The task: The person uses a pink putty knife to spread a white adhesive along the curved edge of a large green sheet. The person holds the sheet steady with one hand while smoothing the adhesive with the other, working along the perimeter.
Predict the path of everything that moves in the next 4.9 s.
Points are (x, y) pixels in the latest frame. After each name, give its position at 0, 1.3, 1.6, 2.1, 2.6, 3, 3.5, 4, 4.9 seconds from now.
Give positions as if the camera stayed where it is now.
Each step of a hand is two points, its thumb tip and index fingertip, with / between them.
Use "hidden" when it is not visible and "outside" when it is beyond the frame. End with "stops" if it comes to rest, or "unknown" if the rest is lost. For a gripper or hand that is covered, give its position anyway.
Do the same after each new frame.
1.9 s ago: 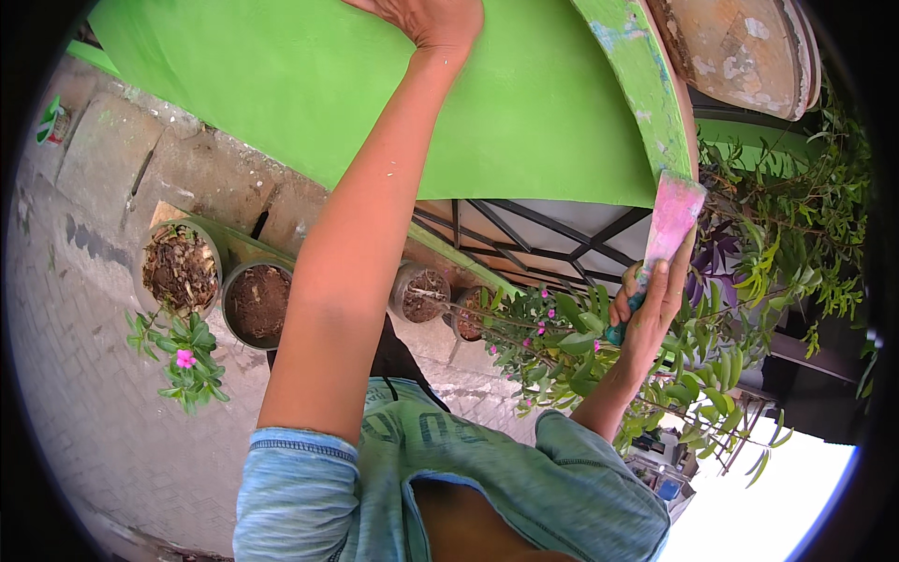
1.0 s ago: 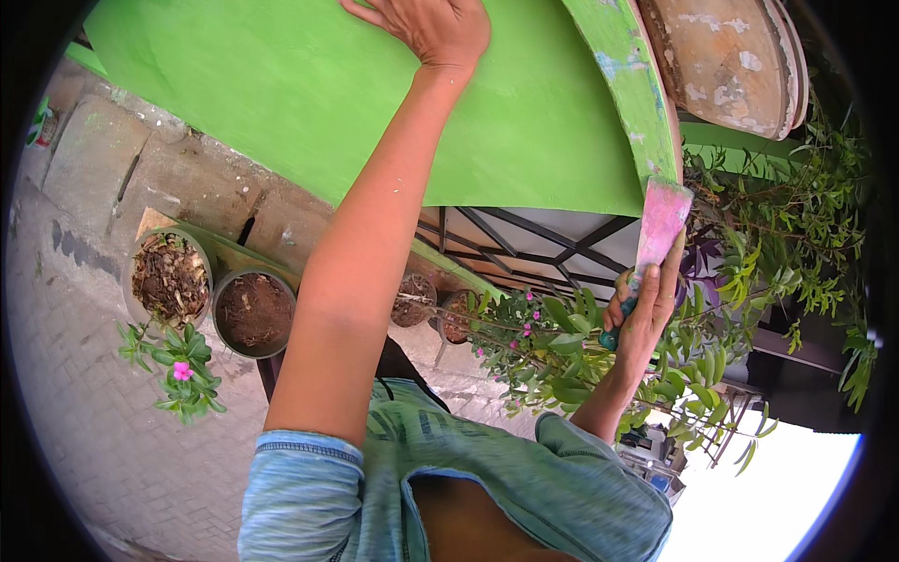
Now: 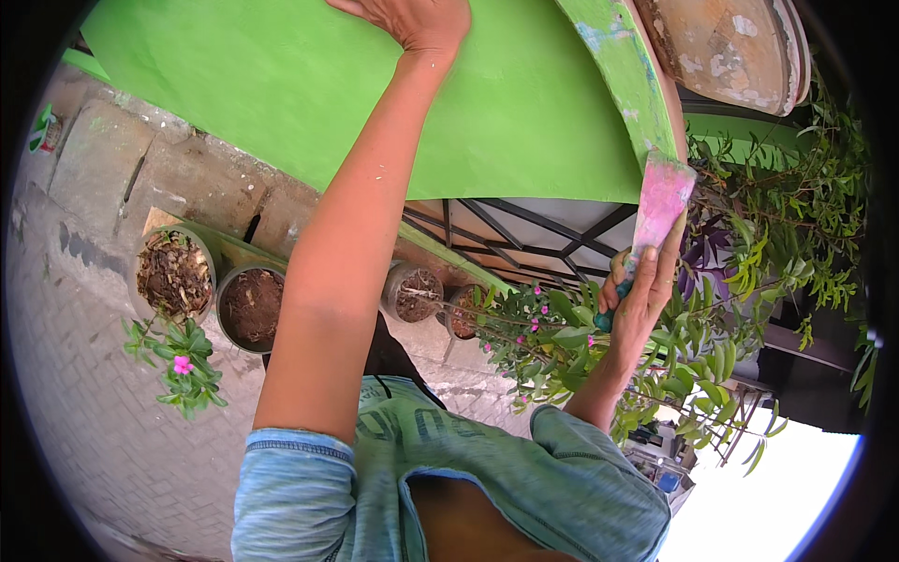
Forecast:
pink putty knife with teal handle: (649, 235) (661, 248) (662, 248) (654, 234) (659, 255) (654, 261) (653, 269) (654, 270) (620, 275)
right hand: (655, 251)/(677, 216) (664, 258)/(678, 220) (665, 256)/(679, 220) (658, 252)/(673, 214) (660, 262)/(676, 228) (657, 270)/(675, 236) (655, 277)/(673, 245) (655, 272)/(673, 239) (620, 268)/(629, 254)

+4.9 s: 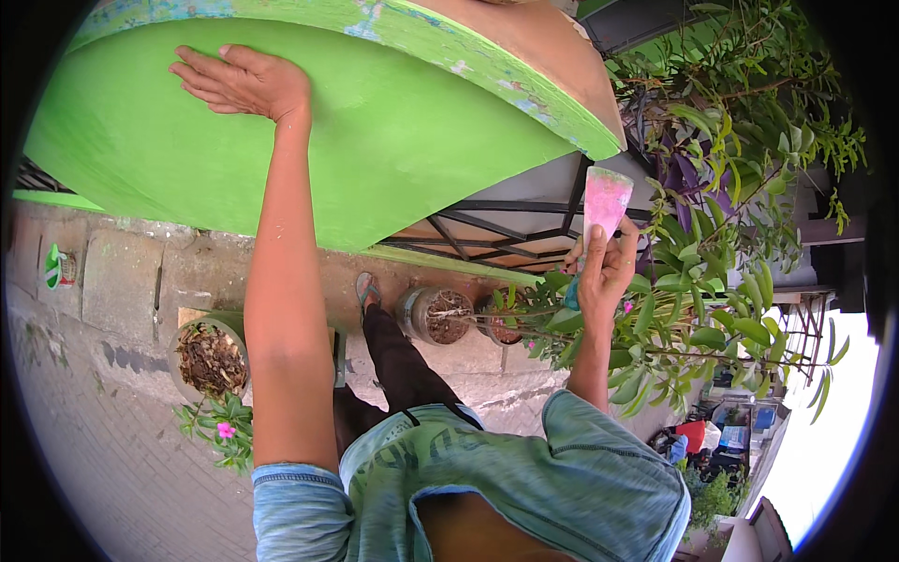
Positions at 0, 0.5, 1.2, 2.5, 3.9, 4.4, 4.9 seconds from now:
pink putty knife with teal handle: (596, 233) (627, 224) (628, 215) (510, 187) (435, 383) (400, 440) (327, 447)
left hand: (223, 46)/(181, 53) (215, 47)/(174, 54) (211, 49)/(169, 56) (198, 51)/(160, 57) outside (260, 544)/(262, 540) (110, 484)/(119, 488)
right hand: (592, 226)/(599, 207) (621, 215)/(613, 217) (616, 206)/(616, 206) (540, 169)/(499, 176) (423, 377)/(423, 388) (398, 423)/(395, 427) (337, 435)/(332, 432)

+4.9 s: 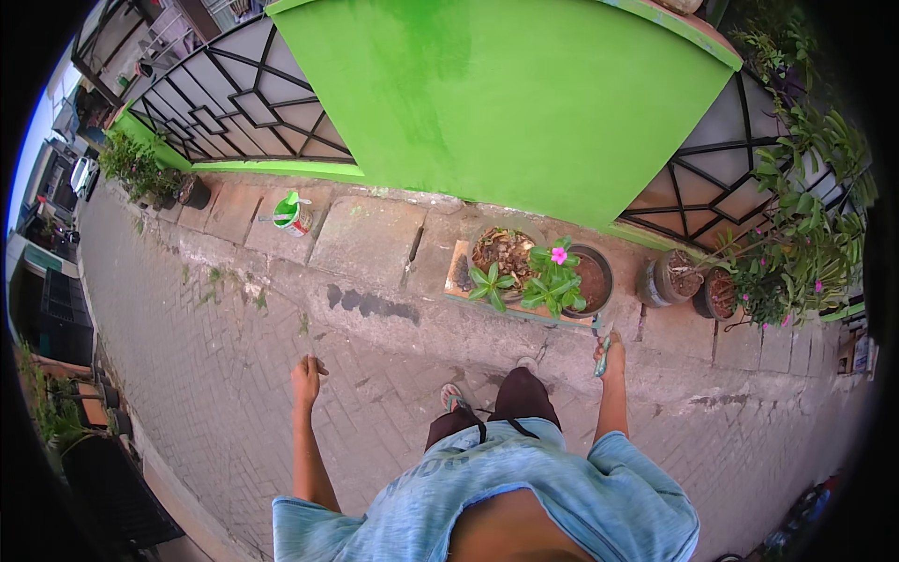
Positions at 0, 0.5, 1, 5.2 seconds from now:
pink putty knife with teal handle: (601, 348) (642, 240) (665, 78) (636, 26)
left hand: (319, 352)/(324, 364) (406, 83)/(393, 81) outside unknown
right hand: (616, 331)/(610, 330) (647, 225)/(658, 224) (656, 71)/(663, 78) (621, 17)/(633, 12)

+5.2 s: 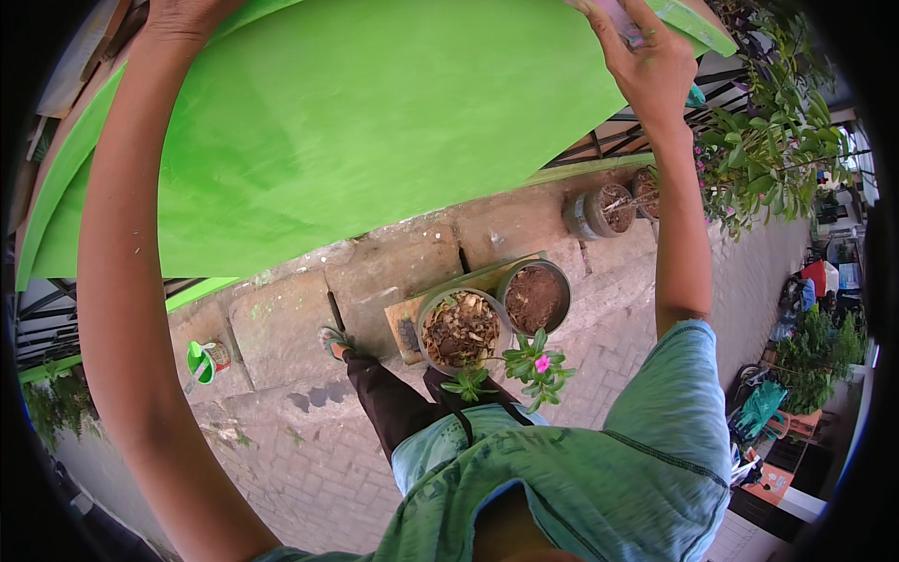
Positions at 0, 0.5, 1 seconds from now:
pink putty knife with teal handle: (632, 34) (641, 349) hidden
right hand: (599, 8)/outside (632, 348)/(633, 347) (510, 555)/(511, 561)

